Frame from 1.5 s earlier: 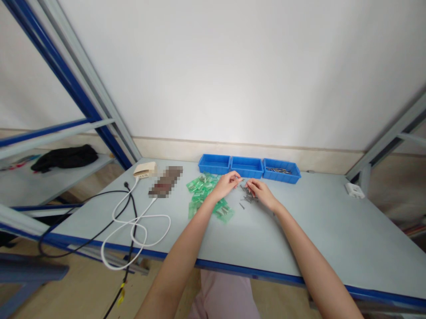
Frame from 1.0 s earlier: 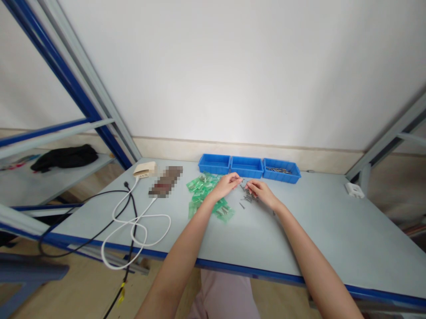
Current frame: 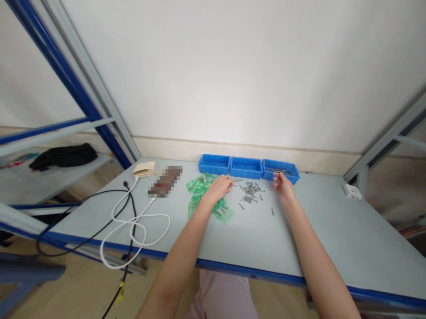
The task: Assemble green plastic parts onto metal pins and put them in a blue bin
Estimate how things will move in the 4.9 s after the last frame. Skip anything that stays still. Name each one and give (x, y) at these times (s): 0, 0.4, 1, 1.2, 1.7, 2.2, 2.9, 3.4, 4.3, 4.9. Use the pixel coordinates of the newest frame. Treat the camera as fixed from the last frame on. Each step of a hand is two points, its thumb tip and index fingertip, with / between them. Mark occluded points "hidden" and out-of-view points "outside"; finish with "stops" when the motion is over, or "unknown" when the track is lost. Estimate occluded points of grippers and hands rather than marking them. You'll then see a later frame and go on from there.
left hand: (230, 190)/(232, 190) (229, 188)/(229, 188) (238, 190)/(240, 189) (239, 188)/(240, 187) (242, 181)/(238, 188) (241, 180)/(240, 184) (242, 179)/(239, 185) (240, 177)/(239, 184) (235, 189)/(238, 188) (239, 189)/(239, 190)
right hand: (279, 171)/(275, 174) (265, 172)/(261, 178) (245, 189)/(245, 190) (245, 189)/(245, 194) (247, 182)/(247, 191) (247, 183)/(246, 190) (247, 183)/(247, 191) (249, 180)/(250, 189) (273, 172)/(269, 175) (258, 176)/(255, 182)

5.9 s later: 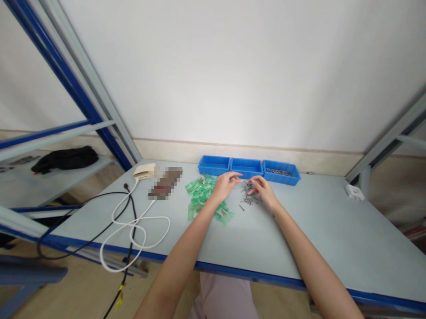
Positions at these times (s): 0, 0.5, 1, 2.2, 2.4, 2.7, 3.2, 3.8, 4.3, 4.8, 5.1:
metal pin: (245, 181) (244, 186) (245, 182) (245, 181) (246, 181) (245, 181) (286, 175) hidden hidden hidden hidden
left hand: (241, 181)/(243, 177) (245, 185)/(244, 184) (243, 182)/(238, 187) (241, 182)/(241, 184) (243, 180)/(240, 186) (242, 181)/(241, 184) (225, 200)/(227, 196) (229, 191)/(227, 191) (244, 180)/(241, 181) (244, 181)/(240, 188) (245, 183)/(242, 185)
right hand: (250, 181)/(248, 182) (241, 192)/(241, 196) (247, 184)/(247, 194) (248, 182)/(249, 188) (250, 180)/(251, 190) (249, 181)/(250, 188) (288, 170)/(283, 177) (261, 174)/(256, 179) (245, 188)/(242, 194) (248, 183)/(250, 193) (250, 182)/(250, 190)

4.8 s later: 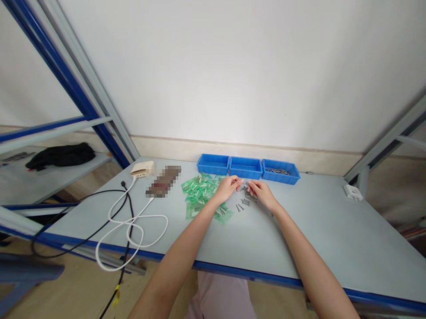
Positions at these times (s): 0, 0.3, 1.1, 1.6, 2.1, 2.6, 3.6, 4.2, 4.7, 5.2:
right hand: (248, 182)/(249, 192) (249, 181)/(250, 189) (249, 181)/(252, 191) (249, 181)/(254, 192) (247, 184)/(253, 193) (249, 181)/(252, 193) (255, 180)/(253, 184) (248, 184)/(250, 192) (249, 182)/(250, 188) (249, 183)/(248, 189)

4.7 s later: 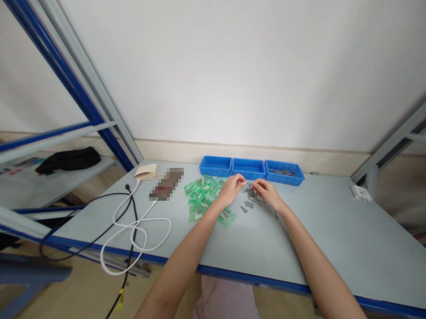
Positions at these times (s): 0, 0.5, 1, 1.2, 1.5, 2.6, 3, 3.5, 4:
metal pin: (249, 182) (248, 181) (250, 181) (263, 177) (287, 174) hidden hidden hidden hidden
left hand: (246, 182)/(245, 185) (246, 181)/(244, 185) (245, 180)/(246, 187) (245, 184)/(249, 181) (247, 191)/(248, 182) (240, 190)/(239, 191) (245, 188)/(245, 189) (246, 183)/(245, 188) (247, 181)/(242, 191)
right hand: (252, 183)/(253, 190) (252, 184)/(251, 191) (253, 183)/(254, 192) (266, 176)/(265, 184) (290, 172)/(285, 176) (251, 186)/(249, 190) (250, 187)/(252, 192) (253, 182)/(255, 191) (252, 182)/(256, 191)

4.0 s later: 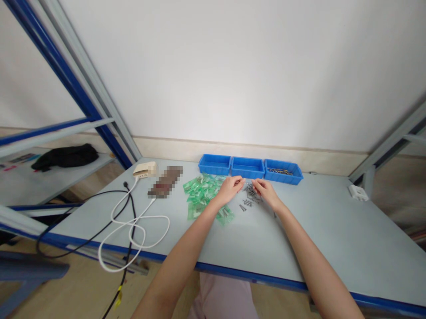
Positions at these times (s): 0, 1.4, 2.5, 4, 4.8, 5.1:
metal pin: (248, 180) (288, 173) hidden hidden hidden hidden
metal pin: hidden hidden (247, 181) (247, 181) (284, 173) hidden
left hand: (246, 180)/(241, 189) (225, 190)/(225, 188) (243, 181)/(241, 187) (244, 180)/(241, 187) (225, 186)/(225, 182) (225, 183)/(226, 181)
right hand: (251, 180)/(255, 190) (290, 170)/(286, 176) (250, 180)/(251, 191) (250, 180)/(252, 190) (285, 170)/(282, 173) (269, 173)/(265, 176)

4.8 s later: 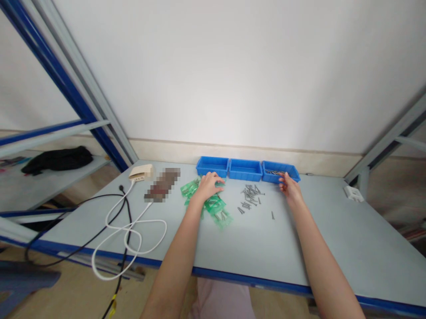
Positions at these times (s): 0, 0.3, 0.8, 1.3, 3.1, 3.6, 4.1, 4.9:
metal pin: hidden hidden (246, 185) (245, 182) (278, 174) hidden hidden hidden
left hand: (223, 188)/(223, 184) (223, 185)/(224, 184) (240, 179)/(239, 181) (242, 183)/(239, 188) (226, 183)/(225, 183) (220, 198)/(220, 196) (243, 185)/(241, 185) (242, 186)/(239, 190)
right hand: (283, 172)/(279, 175) (266, 175)/(263, 178) (248, 186)/(245, 187) (249, 182)/(249, 191) (280, 172)/(276, 179) (275, 173)/(272, 177) (246, 192)/(245, 194) (248, 187)/(248, 191)

